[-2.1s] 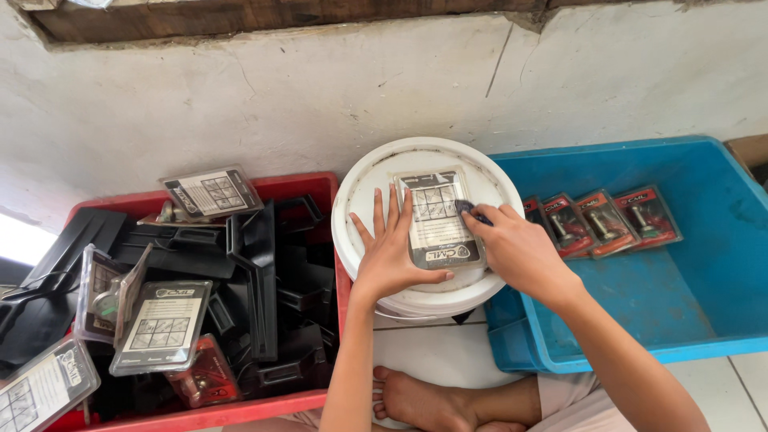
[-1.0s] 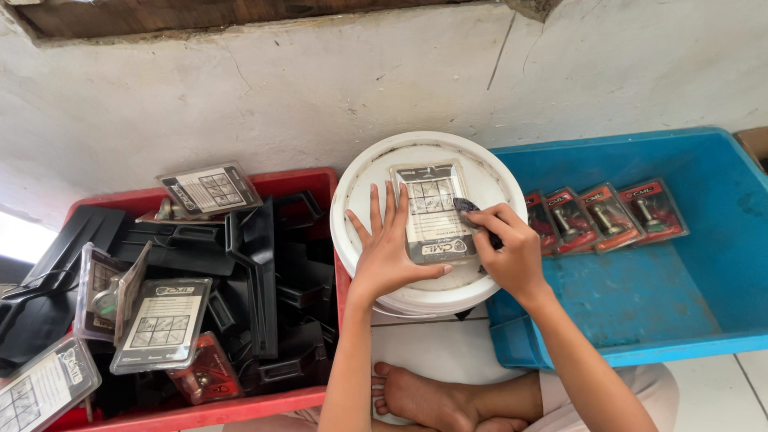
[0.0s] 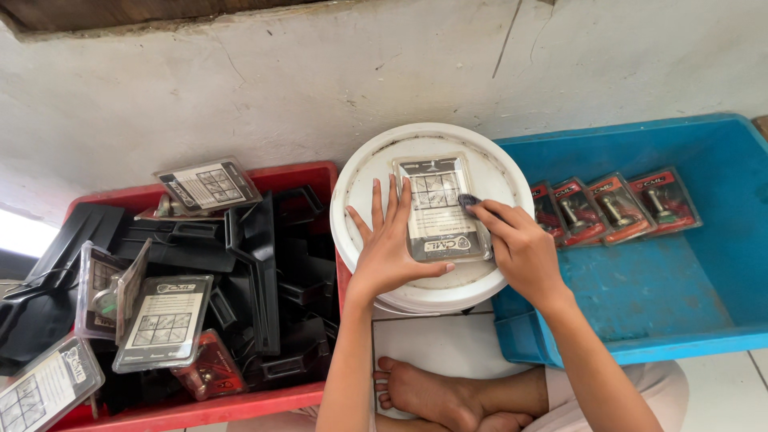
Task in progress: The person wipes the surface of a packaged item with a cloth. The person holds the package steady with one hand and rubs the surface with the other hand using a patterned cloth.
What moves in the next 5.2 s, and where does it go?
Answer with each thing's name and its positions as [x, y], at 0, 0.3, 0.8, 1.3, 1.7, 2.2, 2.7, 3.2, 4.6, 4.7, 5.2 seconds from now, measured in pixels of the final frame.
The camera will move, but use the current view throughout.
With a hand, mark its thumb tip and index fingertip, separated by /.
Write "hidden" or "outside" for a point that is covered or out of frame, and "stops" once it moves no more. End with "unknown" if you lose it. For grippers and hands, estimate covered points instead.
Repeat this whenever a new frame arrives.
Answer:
dark patterned cloth: [472, 205] [468, 200] [483, 233] [490, 226] [493, 272] [471, 266] [488, 273] [498, 264] [508, 260] [511, 269] [506, 242]
right hand: [494, 223]/[472, 209] [495, 216]/[472, 201] [503, 254]/[472, 237] [491, 219]/[461, 203] [504, 268]/[472, 245] [496, 276]/[451, 251] [491, 248]/[455, 231] [480, 221]/[439, 213] [494, 221]/[463, 206] [498, 226]/[464, 211] [484, 187]/[453, 173]

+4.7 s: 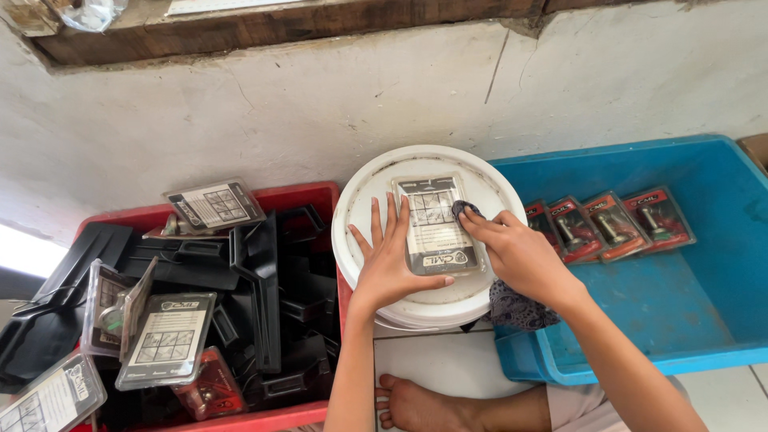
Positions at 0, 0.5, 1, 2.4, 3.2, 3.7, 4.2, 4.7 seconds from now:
dark patterned cloth: [506, 283] [502, 257] [490, 291] [494, 294] [478, 256] [492, 277] [495, 256] [487, 273]
right hand: [493, 241]/[461, 228] [479, 205]/[449, 192] [499, 267]/[466, 244] [496, 263]/[467, 246] [455, 227]/[423, 212] [502, 242]/[460, 215] [475, 211]/[450, 192] [493, 262]/[463, 238]

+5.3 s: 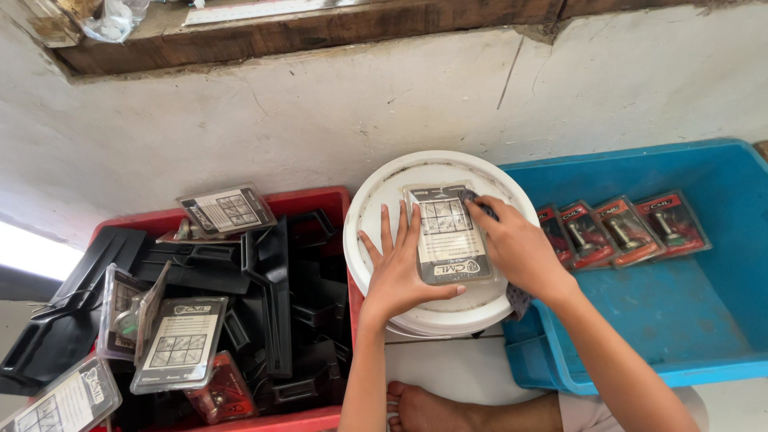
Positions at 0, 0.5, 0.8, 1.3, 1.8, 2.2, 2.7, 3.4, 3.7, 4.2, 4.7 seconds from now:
dark patterned cloth: [505, 264] [500, 285] [501, 261] [509, 259] [501, 276] [507, 299] [465, 294] [487, 279] [517, 264] [524, 255] [494, 211]
left hand: [469, 293]/[415, 203] [465, 291]/[414, 204] [465, 297]/[414, 205] [468, 298]/[417, 204] [467, 298]/[415, 205] [465, 292]/[413, 204] [452, 290]/[416, 205] [464, 296]/[412, 204] [465, 296]/[412, 206] [454, 288]/[406, 206] [456, 288]/[409, 204]
right hand: [494, 232]/[466, 208] [521, 292]/[481, 258] [501, 245]/[469, 223] [491, 214]/[460, 195] [510, 260]/[473, 248] [530, 300]/[483, 276] [488, 298]/[443, 276] [511, 273]/[471, 266] [513, 237]/[479, 213] [479, 209]/[457, 195] [450, 170]/[443, 149]

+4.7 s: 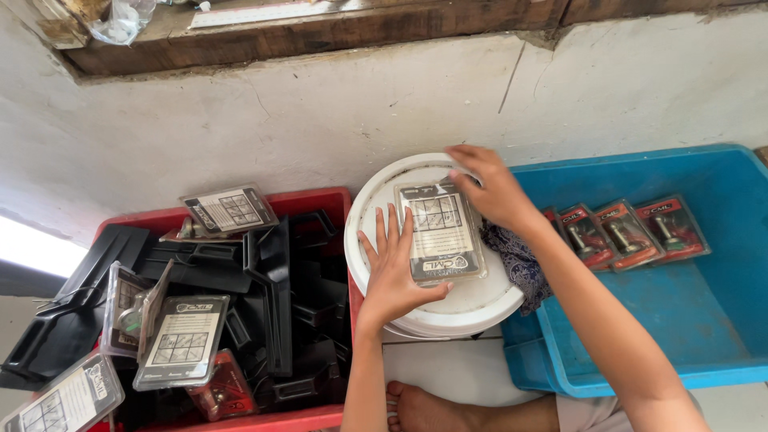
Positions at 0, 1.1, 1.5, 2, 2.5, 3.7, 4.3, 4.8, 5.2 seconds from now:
clear plastic blister package with printed card: [440, 232] [444, 236] [441, 252] [445, 248] [443, 246] stops
dark patterned cloth: [514, 257] [514, 257] [514, 257] [514, 257] [512, 251] [504, 271] [506, 267] [500, 289] [508, 276]
left hand: [455, 290]/[409, 207] [414, 236]/[399, 206] [433, 241]/[405, 207] [463, 288]/[411, 203] [454, 280]/[413, 210] [459, 271]/[413, 205] [460, 271]/[412, 205] unknown
right hand: [451, 174]/[444, 152] [453, 273]/[451, 227] [458, 321]/[454, 245] [455, 308]/[460, 241] [472, 208]/[464, 190] [489, 235]/[470, 233] [480, 219]/[457, 210] [499, 264]/[476, 262] [481, 220]/[458, 215]

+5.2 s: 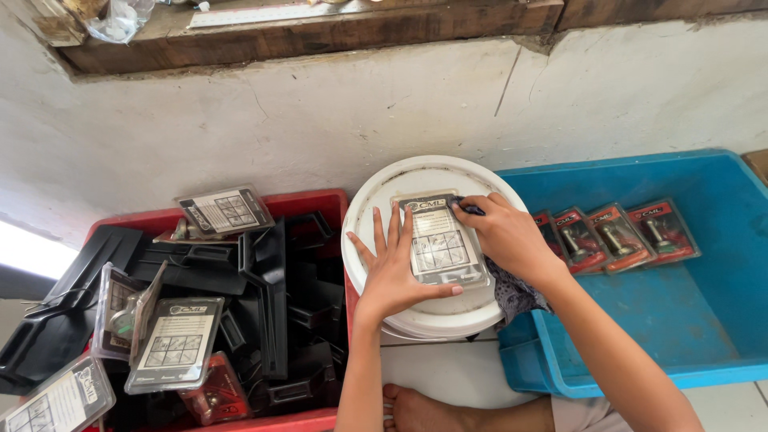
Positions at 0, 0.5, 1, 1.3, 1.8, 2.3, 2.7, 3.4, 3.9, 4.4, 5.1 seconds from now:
dark patterned cloth: [505, 276] [496, 271] [491, 299] [487, 310] [495, 308] [502, 292] [502, 276] [498, 304] [503, 291] [497, 315] [489, 308]
right hand: [478, 220]/[455, 215] [484, 235]/[461, 231] [500, 292]/[474, 268] [513, 289]/[472, 257] [489, 247]/[464, 235] [477, 235]/[460, 234] [465, 203]/[445, 195] [502, 270]/[469, 265] [482, 231]/[458, 219] [510, 295]/[475, 270] [491, 287]/[469, 286]

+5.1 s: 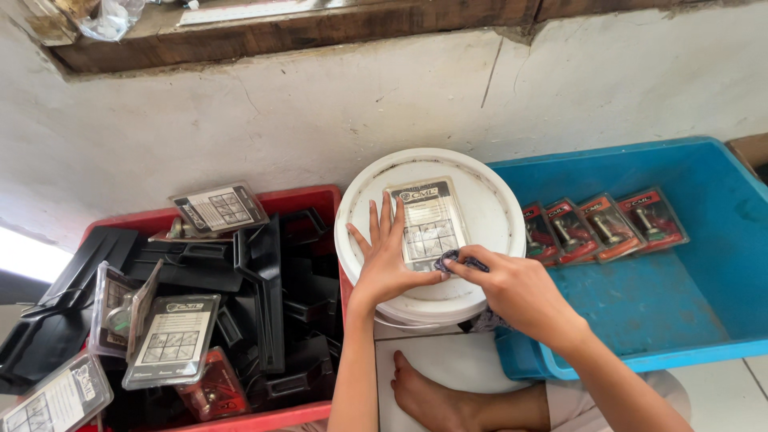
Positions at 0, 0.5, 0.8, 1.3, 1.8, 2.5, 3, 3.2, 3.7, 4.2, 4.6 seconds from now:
dark patterned cloth: [478, 288] [493, 274] [497, 260] [488, 276] [498, 268] [489, 290] [499, 267] [500, 264] [484, 291] [484, 296] [476, 294]
right hand: [480, 271]/[459, 271] [477, 226]/[455, 225] [464, 196]/[444, 194] [479, 239]/[457, 229] [467, 211]/[450, 207] [494, 260]/[465, 252] [466, 205]/[443, 194] [462, 198]/[439, 187] [490, 258]/[456, 240] [502, 298]/[465, 262] [479, 251]/[459, 230]

